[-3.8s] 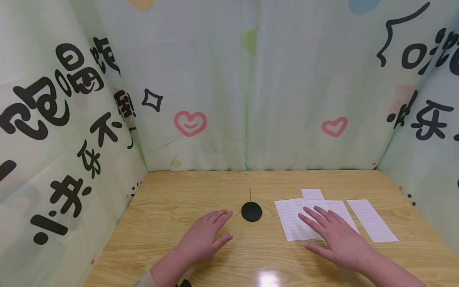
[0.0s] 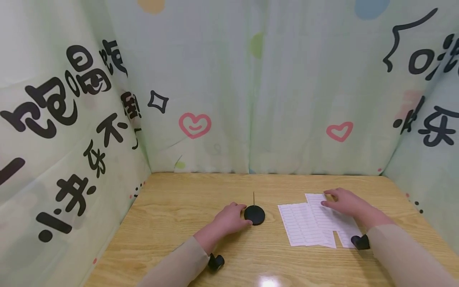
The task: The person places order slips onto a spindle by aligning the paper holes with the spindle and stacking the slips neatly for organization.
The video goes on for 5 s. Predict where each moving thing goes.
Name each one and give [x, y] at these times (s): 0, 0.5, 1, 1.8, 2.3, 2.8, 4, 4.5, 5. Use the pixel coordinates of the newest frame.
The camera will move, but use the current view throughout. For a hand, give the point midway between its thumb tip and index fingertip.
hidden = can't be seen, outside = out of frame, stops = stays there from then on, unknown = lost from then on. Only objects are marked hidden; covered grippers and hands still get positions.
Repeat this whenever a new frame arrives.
white lined order slip: [320, 212] [320, 212] [320, 213] [320, 212] [321, 211] [324, 206] [313, 196] [295, 199] [280, 206]
right hand: [326, 198] [324, 198] [323, 201] [323, 202] [324, 195] [329, 187] [322, 177] [303, 180] [287, 185]

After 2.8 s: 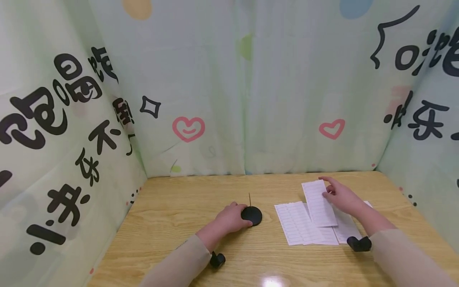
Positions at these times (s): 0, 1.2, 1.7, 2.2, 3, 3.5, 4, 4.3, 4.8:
white lined order slip: [319, 203] [307, 195] [290, 198] [275, 206] [269, 208] [267, 209] stops
left hand: [255, 214] [255, 214] [255, 214] [255, 214] [253, 212] [253, 201] [254, 190] stops
right hand: [324, 184] [316, 175] [297, 179] [282, 185] [276, 187] [274, 188] stops

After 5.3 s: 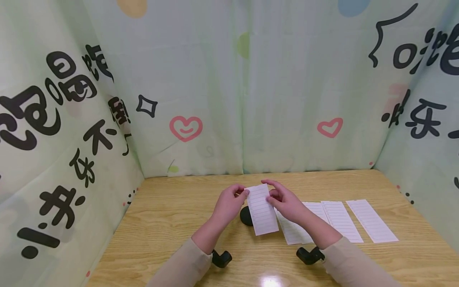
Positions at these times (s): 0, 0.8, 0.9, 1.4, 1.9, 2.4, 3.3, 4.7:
white lined order slip: [262, 210] [261, 209] [261, 209] [263, 212] [263, 215] [263, 219] [262, 229] [262, 232]
left hand: [255, 190] [253, 189] [253, 189] [253, 192] [254, 193] [254, 198] [254, 206] [252, 210]
right hand: [269, 189] [269, 188] [270, 188] [270, 189] [270, 193] [269, 197] [268, 207] [278, 208]

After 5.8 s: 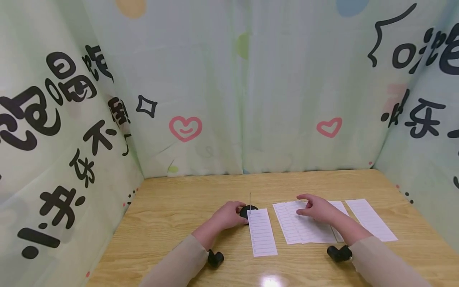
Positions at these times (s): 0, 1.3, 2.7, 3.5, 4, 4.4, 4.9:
white lined order slip: [304, 222] [304, 221] [301, 217] [291, 212] [279, 212] [276, 213] [271, 213]
right hand: [302, 204] [304, 208] [307, 199] [300, 195] [290, 195] [287, 195] [282, 195]

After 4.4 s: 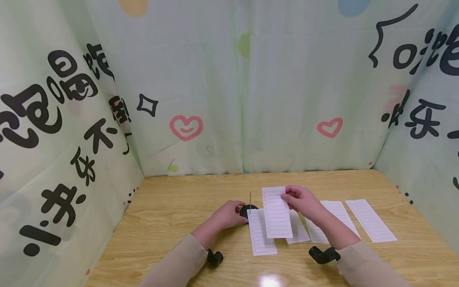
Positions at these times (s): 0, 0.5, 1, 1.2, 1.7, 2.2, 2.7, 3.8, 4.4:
white lined order slip: [276, 212] [272, 212] [267, 212] [266, 213] [264, 212] [264, 212] [264, 211] [262, 212] [262, 219]
left hand: [253, 211] [252, 206] [254, 195] [256, 191] [258, 189] [258, 188] [258, 189] [255, 188] [255, 195]
right hand: [287, 195] [282, 195] [277, 194] [276, 194] [274, 194] [273, 193] [273, 192] [272, 194] [272, 201]

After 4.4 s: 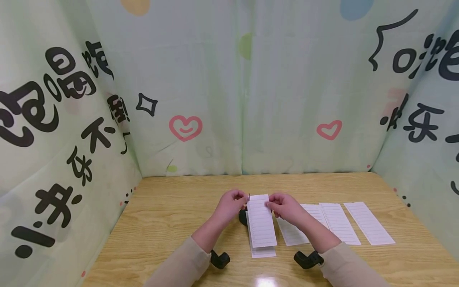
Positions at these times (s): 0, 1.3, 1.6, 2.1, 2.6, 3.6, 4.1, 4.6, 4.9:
white lined order slip: [261, 221] [261, 232] stops
left hand: [254, 197] [252, 211] stops
right hand: [271, 203] [272, 216] [272, 216] [274, 214] [290, 210] [293, 209] [295, 212] [295, 208] [295, 205]

